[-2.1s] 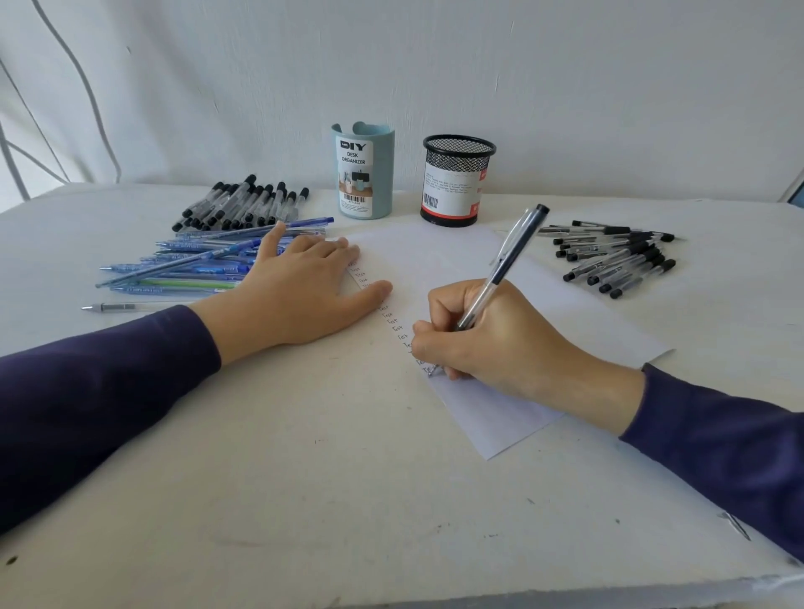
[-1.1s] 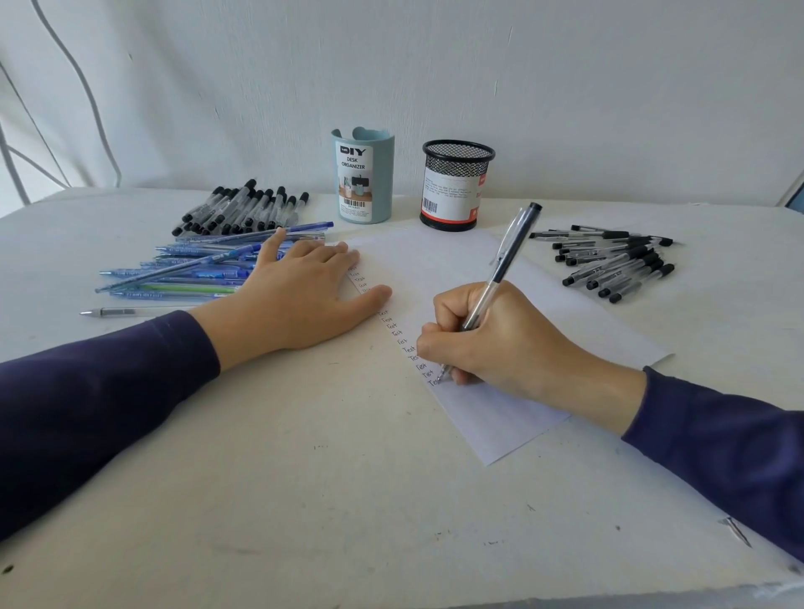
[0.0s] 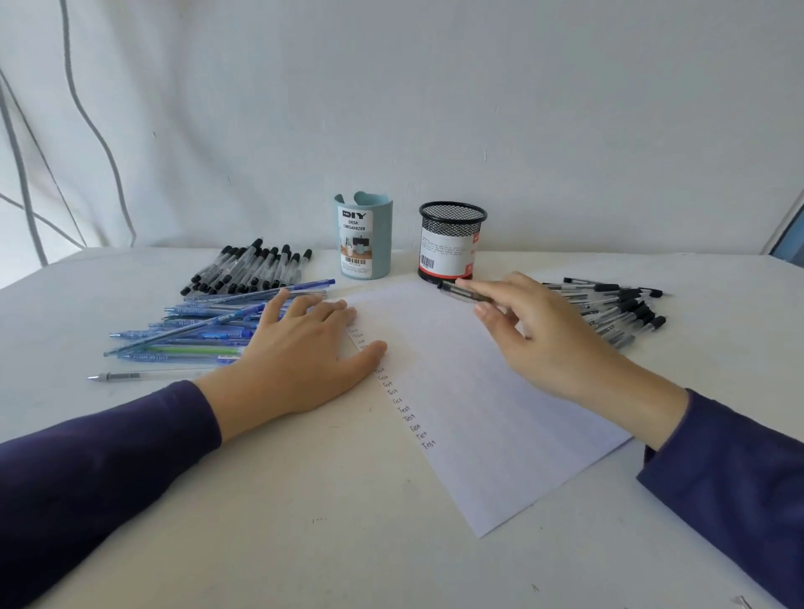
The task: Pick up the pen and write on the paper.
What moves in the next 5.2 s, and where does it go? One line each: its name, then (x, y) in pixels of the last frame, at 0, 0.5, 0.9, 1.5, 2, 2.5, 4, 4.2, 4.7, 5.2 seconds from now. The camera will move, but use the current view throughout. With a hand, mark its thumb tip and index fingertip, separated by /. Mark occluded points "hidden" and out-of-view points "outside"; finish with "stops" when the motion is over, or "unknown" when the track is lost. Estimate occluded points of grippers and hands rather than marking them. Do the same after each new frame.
clear pen with black grip: (484, 298) (447, 364) (473, 386) (331, 200) (262, 252) hidden hidden hidden hidden hidden
clear pen with black grip: hidden hidden hidden hidden hidden (491, 306) (497, 358) (499, 364) (477, 363) (481, 360)
left hand: (384, 342)/(361, 302) (385, 339)/(364, 301) (437, 358)/(441, 353) (315, 212)/(318, 207) (262, 250)/(243, 273) (255, 236)/(254, 250) (383, 340)/(393, 321) stops
right hand: (476, 300)/(454, 280) (445, 359)/(417, 338) (573, 308)/(552, 317) (570, 325)/(561, 340) (508, 295)/(510, 308) (487, 317)/(458, 308) (409, 404)/(427, 402) (392, 409)/(449, 425) (397, 403)/(448, 426) (404, 401)/(452, 424)

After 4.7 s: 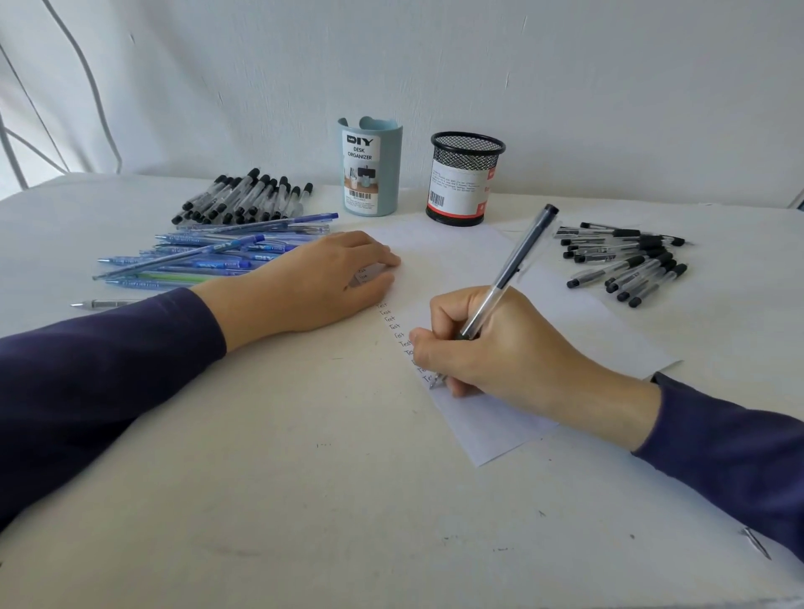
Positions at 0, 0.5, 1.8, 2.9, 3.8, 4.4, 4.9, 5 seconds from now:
clear pen with black grip: (495, 295) (500, 292) (536, 244) (484, 288) (287, 135) hidden hidden hidden
clear pen with black grip: hidden hidden hidden hidden (560, 217) (580, 230) (591, 206) (550, 226)
left hand: (390, 276)/(400, 257) (393, 276)/(401, 258) (390, 277)/(401, 261) (428, 244)/(432, 250) (285, 142)/(272, 150) (306, 204)/(289, 203) (413, 269)/(404, 237) (425, 301)/(413, 248)
right hand: (408, 335)/(462, 357) (415, 333)/(467, 355) (458, 251)/(471, 278) (604, 256)/(577, 253) (547, 206)/(526, 211) (514, 257)/(529, 223) (572, 152)/(502, 190) (519, 195)/(465, 230)

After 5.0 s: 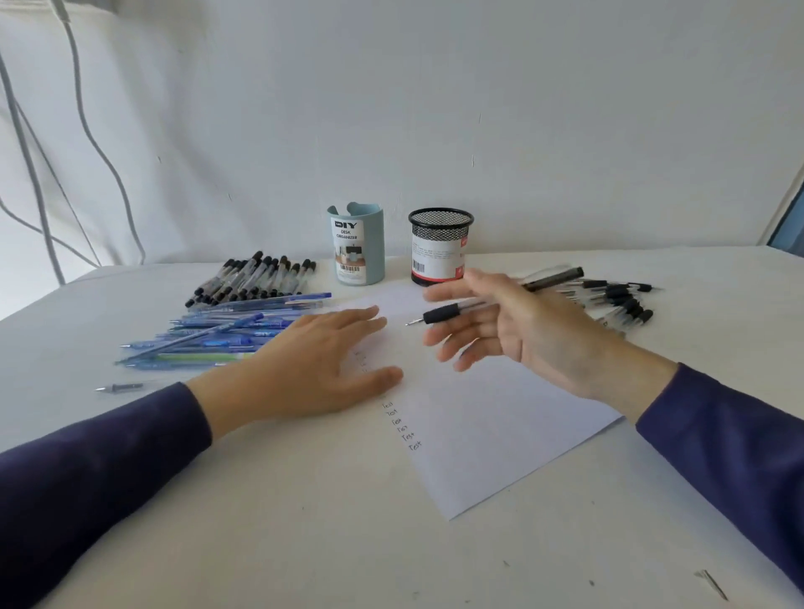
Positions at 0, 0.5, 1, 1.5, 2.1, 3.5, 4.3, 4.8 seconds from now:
clear pen with black grip: (495, 298) (473, 356) (456, 369) (460, 365) (457, 364) (469, 311) (476, 359) (459, 349)
left hand: (396, 369)/(390, 317) (389, 371)/(385, 319) (382, 375)/(381, 321) (382, 375)/(381, 321) (382, 375)/(383, 321) (380, 359)/(363, 313) (425, 349)/(429, 305) (400, 358)/(426, 346)
right hand: (464, 274)/(425, 304) (396, 389)/(452, 409) (388, 416)/(435, 428) (387, 401)/(437, 421) (392, 409)/(440, 425) (457, 311)/(442, 306) (567, 275)/(553, 276) (544, 272)/(544, 281)

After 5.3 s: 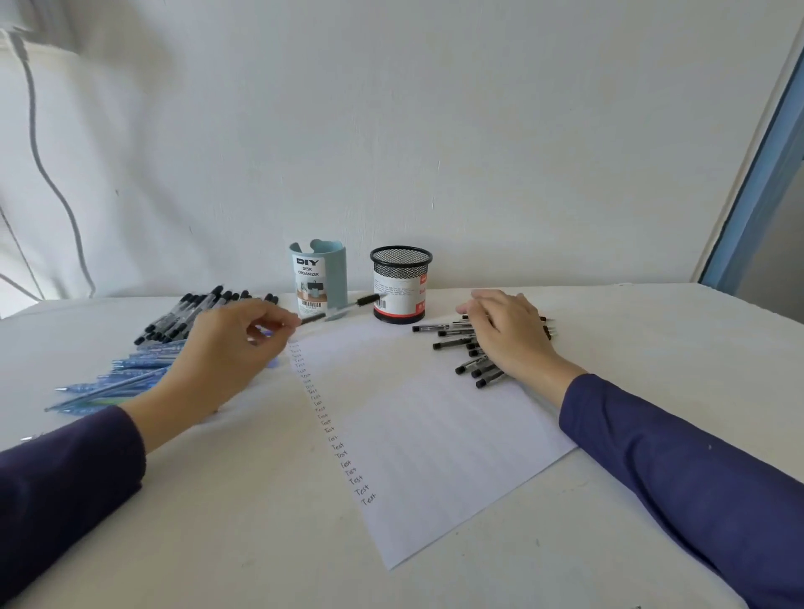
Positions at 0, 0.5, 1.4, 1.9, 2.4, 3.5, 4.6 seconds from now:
clear pen with black grip: (337, 311) (221, 298) hidden hidden hidden hidden hidden
clear pen with black grip: hidden (468, 335) (441, 348) (437, 379) (422, 405) (412, 408) (402, 380)
left hand: (287, 332)/(299, 327) (196, 301)/(208, 302) (245, 306)/(245, 305) (325, 376)/(329, 344) (322, 378)/(325, 349) stops
right hand: (473, 301)/(457, 307) (454, 333)/(449, 329) (396, 383)/(392, 332) (364, 388)/(356, 408) (337, 453)/(383, 476) (332, 460)/(378, 481) (377, 342)/(368, 390)

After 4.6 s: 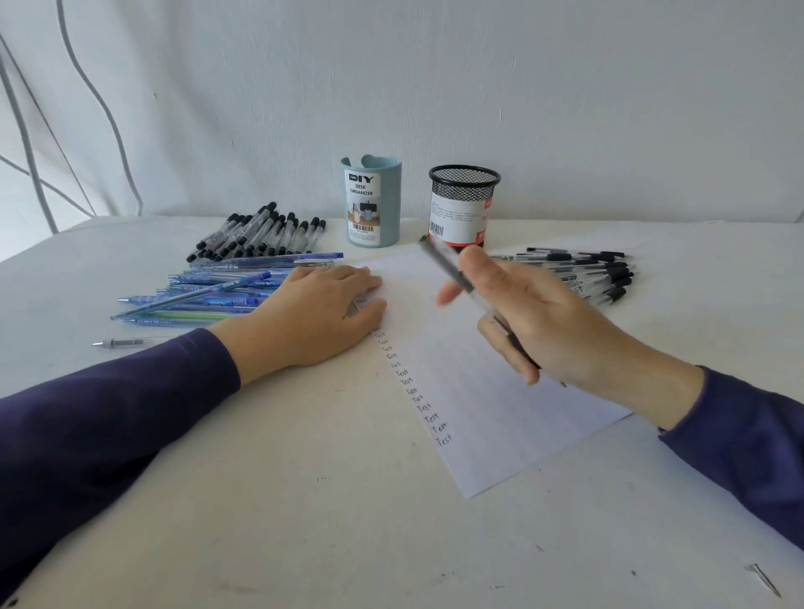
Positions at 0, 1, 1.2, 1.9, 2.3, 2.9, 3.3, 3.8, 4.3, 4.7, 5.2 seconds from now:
clear pen with black grip: (485, 305) (478, 342) (477, 343) (284, 193) hidden hidden hidden hidden hidden hidden hidden
clear pen with black grip: (590, 312) (590, 312) (590, 312) (523, 282) (549, 278) (567, 234) (529, 300) (500, 342) (490, 350) stops
left hand: (385, 301)/(382, 275) (392, 295)/(397, 277) (442, 327)/(450, 319) (276, 207)/(272, 204) (290, 219)/(274, 227) (354, 256)/(352, 248) (404, 331)/(402, 280) (401, 335)/(403, 284) stops
right hand: (469, 257)/(448, 313) (549, 282)/(505, 289) (583, 290)/(558, 295) (504, 279)/(483, 274) (491, 295)/(501, 267) (548, 192)/(496, 214) (451, 320)/(439, 338) (415, 376)/(481, 403) (406, 386)/(466, 417) (409, 390)/(475, 419) (417, 388)/(480, 409)

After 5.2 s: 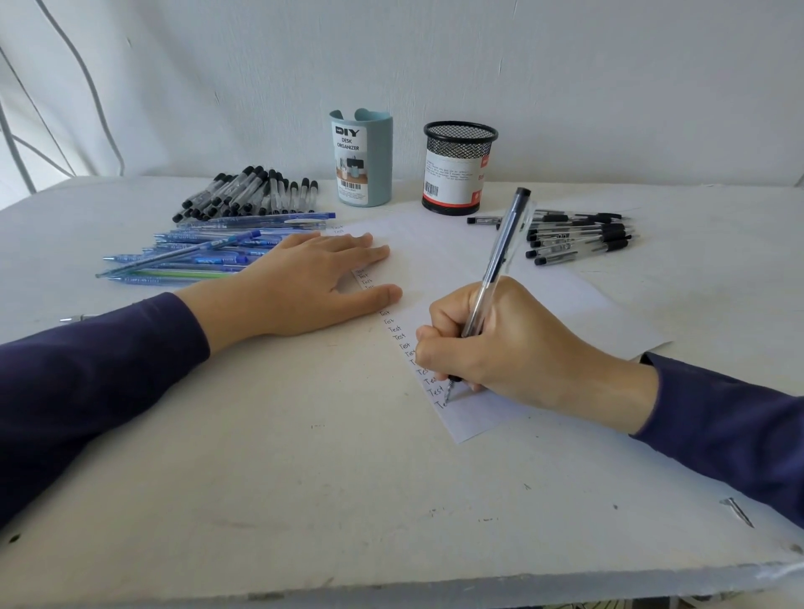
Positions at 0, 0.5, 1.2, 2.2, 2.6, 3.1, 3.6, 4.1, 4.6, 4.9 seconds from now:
clear pen with black grip: (485, 295) (488, 293) (535, 229) (474, 275) (417, 176) (294, 182) hidden hidden hidden hidden
clear pen with black grip: (583, 254) (583, 254) (583, 254) (583, 254) (581, 246) (568, 234) (537, 228) (537, 228) (509, 250) (545, 275)
left hand: (393, 292)/(395, 244) (393, 291)/(395, 245) (390, 286)/(396, 242) (428, 262)/(433, 252) (371, 199)/(381, 187) (282, 179)/(273, 197) (300, 182)/(289, 199) (358, 219)/(355, 208) (406, 302)/(406, 263) (404, 300)/(406, 260)
right hand: (410, 341)/(474, 359) (417, 343)/(476, 357) (513, 176)/(477, 199) (577, 236)/(544, 244) (562, 252)/(551, 253) (529, 222)/(517, 221) (491, 249)/(482, 234) (478, 284)/(474, 244) (472, 244)/(423, 250) (412, 314)/(458, 344)

